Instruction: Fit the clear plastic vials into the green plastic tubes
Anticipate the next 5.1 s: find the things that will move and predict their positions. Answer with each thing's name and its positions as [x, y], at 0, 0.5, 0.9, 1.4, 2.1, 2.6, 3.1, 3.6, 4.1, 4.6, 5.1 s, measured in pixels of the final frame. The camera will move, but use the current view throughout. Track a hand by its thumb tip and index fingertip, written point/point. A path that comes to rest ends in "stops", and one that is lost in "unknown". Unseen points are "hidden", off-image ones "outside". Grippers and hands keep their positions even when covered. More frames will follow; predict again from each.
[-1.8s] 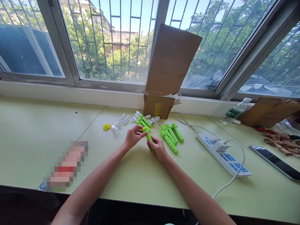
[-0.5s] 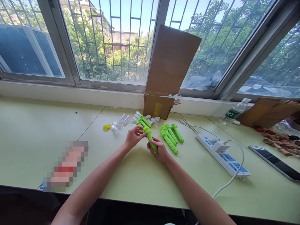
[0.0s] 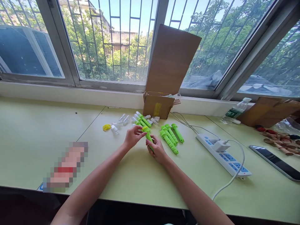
right hand: [147, 140]/[148, 139] [147, 140]/[148, 144] [148, 140]/[148, 145] [148, 140]/[148, 143] [148, 139]/[146, 141] [146, 140]/[149, 139] [147, 139]/[146, 144] [146, 139]/[147, 141] [146, 140]/[147, 140] [146, 139]/[145, 143] [145, 140]/[148, 139]

